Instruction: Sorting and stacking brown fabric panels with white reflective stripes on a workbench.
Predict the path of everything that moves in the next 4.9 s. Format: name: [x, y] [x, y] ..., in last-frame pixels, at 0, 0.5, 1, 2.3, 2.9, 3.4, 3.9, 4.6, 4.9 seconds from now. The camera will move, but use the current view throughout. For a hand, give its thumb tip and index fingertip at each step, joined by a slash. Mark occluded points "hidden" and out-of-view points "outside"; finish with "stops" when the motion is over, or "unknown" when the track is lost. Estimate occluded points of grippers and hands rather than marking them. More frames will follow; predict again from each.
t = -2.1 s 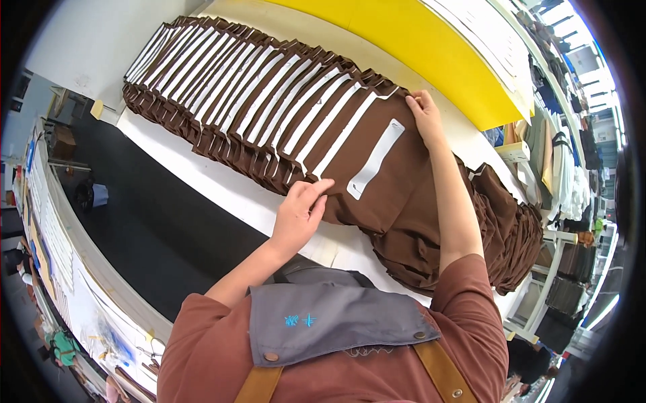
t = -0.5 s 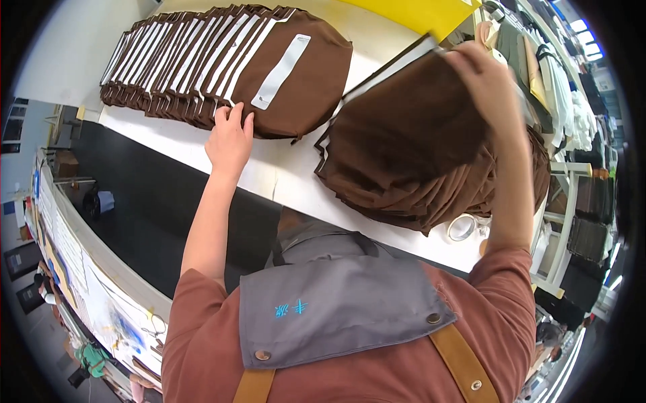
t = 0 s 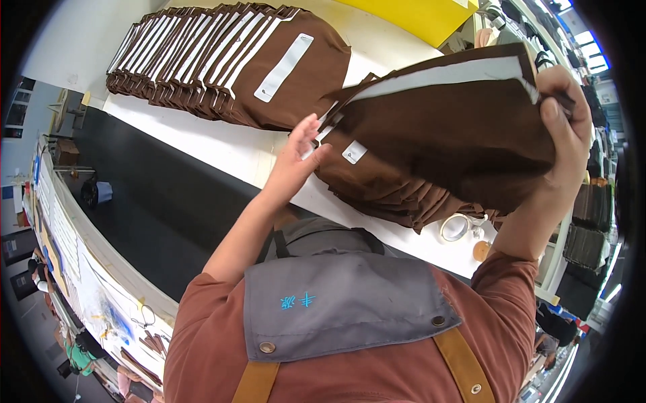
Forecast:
plain brown panel with white edge stripe: [449, 131] [377, 162] [373, 117] [303, 90] [302, 81] stops
brown striped fabric panel with label strip: [371, 166] [371, 166] [371, 166] [371, 166] [384, 140] [387, 135] [413, 161] [363, 185] [375, 194]
left hand: [322, 144]/[312, 121] [316, 156]/[319, 153] [294, 151]/[291, 129] [251, 131]/[254, 111] [249, 124]/[243, 101] [321, 164]/[314, 158] [338, 182]/[336, 184] [307, 198]/[301, 191] [333, 223]/[335, 218]
right hand: [533, 88]/[533, 82] [430, 109]/[434, 122] [439, 63]/[442, 59] [276, 75]/[287, 37] [405, 86]/[419, 76] [429, 89]/[433, 89] [460, 120]/[463, 118] [423, 121]/[431, 104] [375, 123]/[378, 126]

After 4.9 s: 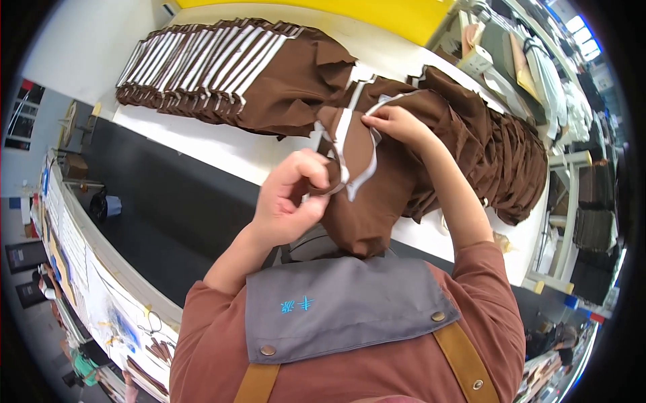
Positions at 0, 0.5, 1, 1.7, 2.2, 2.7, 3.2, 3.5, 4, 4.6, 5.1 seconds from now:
brown striped fabric panel with label strip: [368, 181] [342, 189] [279, 121] [302, 87] [301, 83] [302, 83] [295, 81] [311, 90] [304, 89] [298, 86] [302, 91]
left hand: [321, 199]/[320, 190] [287, 187]/[267, 179] [183, 100]/[186, 90] [255, 128]/[257, 114] [257, 124]/[257, 113] [261, 127]/[257, 114] [248, 106]/[225, 89] [241, 91]/[230, 87] [270, 70]/[259, 75] [263, 61]/[255, 60] [311, 127]/[318, 102]
right hand: [364, 117]/[369, 122] [345, 119]/[320, 147] [336, 93]/[337, 85] [331, 47]/[335, 43] [326, 45]/[328, 41] [325, 46]/[329, 43] [317, 48]/[320, 41] [318, 49]/[322, 45] [314, 48]/[316, 43] [304, 44]/[308, 39] [298, 47]/[303, 40]

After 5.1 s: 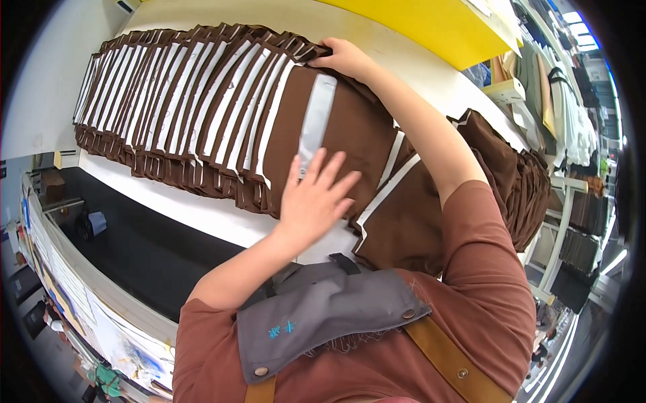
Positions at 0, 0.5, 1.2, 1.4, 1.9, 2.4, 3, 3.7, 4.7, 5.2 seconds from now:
plain brown panel with white edge stripe: [406, 222] [425, 218] [490, 363] [480, 308] [356, 167] [335, 142] [329, 147] [332, 140] stops
brown striped fabric panel with label strip: hidden hidden [414, 208] [414, 208] [414, 208] [414, 208] [414, 208] [414, 208] [441, 221] [487, 218]
left hand: [344, 196]/[353, 167] [328, 191]/[340, 169] [355, 202]/[358, 158] [371, 226]/[364, 195] [304, 218]/[284, 188] [293, 202]/[292, 187] [284, 194]/[279, 181] [300, 206]/[293, 185] [375, 238]/[365, 226] [424, 233]/[417, 218]
right hand: [311, 62]/[316, 49] [439, 130]/[448, 124] [545, 273]/[557, 256] [574, 258]/[590, 223] [372, 48]/[372, 41] [349, 44]/[348, 45] [323, 64]/[321, 31] [308, 95]/[297, 56] [472, 172]/[477, 159] [525, 167]/[529, 157]

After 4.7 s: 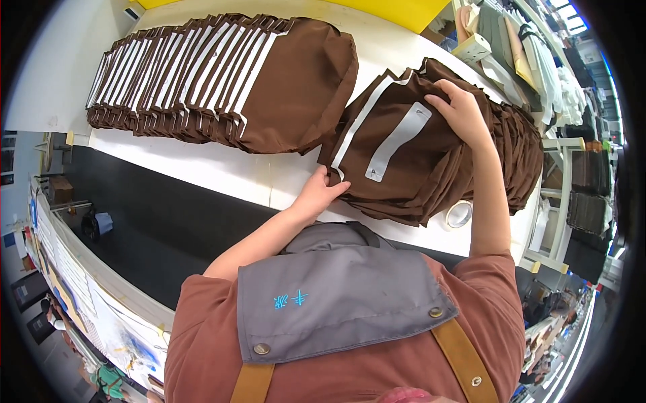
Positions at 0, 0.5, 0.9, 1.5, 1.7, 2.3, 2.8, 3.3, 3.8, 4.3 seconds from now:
brown striped fabric panel with label strip: [406, 146] [457, 142] [443, 152] [468, 174] [423, 171] [428, 169] [402, 132] [323, 88] [321, 88] [313, 88]
left hand: [349, 183]/[341, 175] [396, 170]/[390, 162] [387, 171]/[377, 159] [370, 177]/[372, 178] [354, 163]/[351, 160] [353, 165]/[354, 168] [302, 167]/[297, 183] [270, 142]/[270, 129] [267, 140]/[266, 130] [272, 145]/[267, 133]
right hand: [429, 98]/[434, 88] [492, 97]/[495, 89] [460, 104]/[466, 94] [520, 124]/[520, 116] [466, 138]/[470, 130] [483, 115]/[480, 114] [454, 52]/[449, 45] [315, 25]/[316, 18] [315, 25]/[317, 20] [288, 104]/[285, 56]

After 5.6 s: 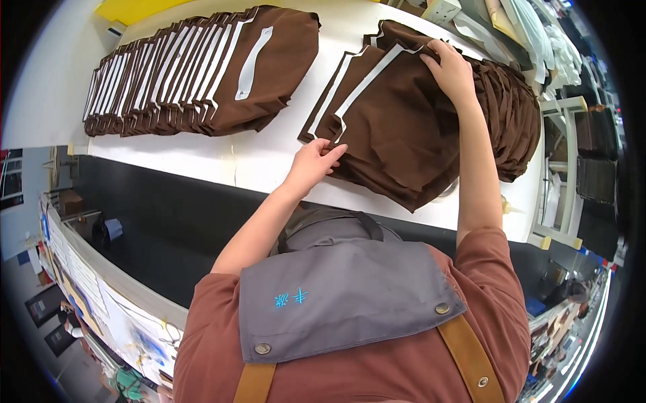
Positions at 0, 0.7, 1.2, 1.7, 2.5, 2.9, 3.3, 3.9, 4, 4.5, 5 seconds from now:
plain brown panel with white edge stripe: [402, 121] [378, 91] [382, 132] [378, 131] [283, 73] [287, 73] [285, 82] [280, 70] stops
brown striped fabric panel with label strip: hidden hidden hidden hidden [412, 150] [412, 150] [412, 150] [412, 150] [412, 150] [420, 140] [436, 130]
left hand: [343, 147]/[337, 147] [303, 142]/[304, 143] [308, 143]/[310, 146] [307, 148]/[310, 155] [242, 130]/[239, 117] [245, 125]/[241, 113] [243, 125]/[237, 112] [259, 141]/[252, 121] [279, 150]/[277, 135] [360, 161]/[356, 162] [357, 175]/[355, 172]
right hand: [424, 55]/[431, 48] [436, 7]/[426, 8] [427, 67]/[432, 72] [432, 77]/[436, 80] [290, 11]/[299, 9] [298, 11]/[305, 8] [246, 86]/[251, 45] [309, 24]/[313, 8] [398, 28]/[403, 26] [458, 85]/[464, 84] [491, 66]/[490, 63]

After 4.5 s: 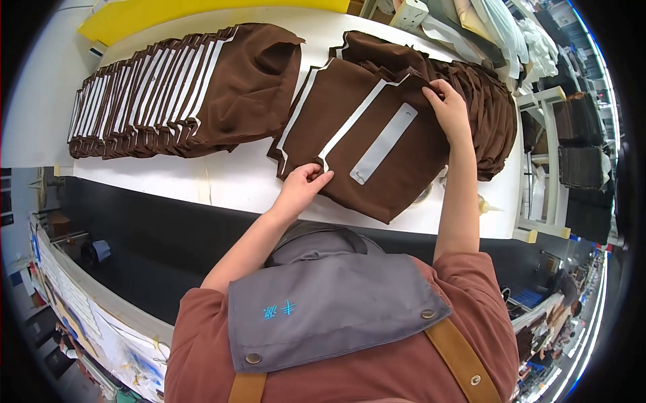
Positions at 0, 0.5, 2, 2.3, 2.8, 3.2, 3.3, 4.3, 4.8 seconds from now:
brown striped fabric panel with label strip: [389, 148] [399, 136] [261, 81] [262, 85] [255, 86] stops
plain brown panel with white edge stripe: [325, 113] [325, 113] [325, 113] [325, 113] [325, 113] [325, 113] [325, 113] [373, 140] [387, 144]
left hand: [329, 173]/[326, 175] [325, 187]/[323, 185] [226, 141]/[226, 129] [223, 138]/[223, 129] [227, 141]/[223, 130] [234, 151]/[230, 133] [232, 150]/[226, 130] [337, 181]/[330, 170] [335, 196]/[341, 181]
right hand: [425, 89]/[432, 88] [454, 67]/[454, 64] [278, 26]/[284, 24] [278, 31]/[288, 25] [239, 107]/[238, 64] [231, 101]/[233, 61] [243, 68]/[251, 40] [405, 81]/[416, 69] [392, 81]/[397, 70]

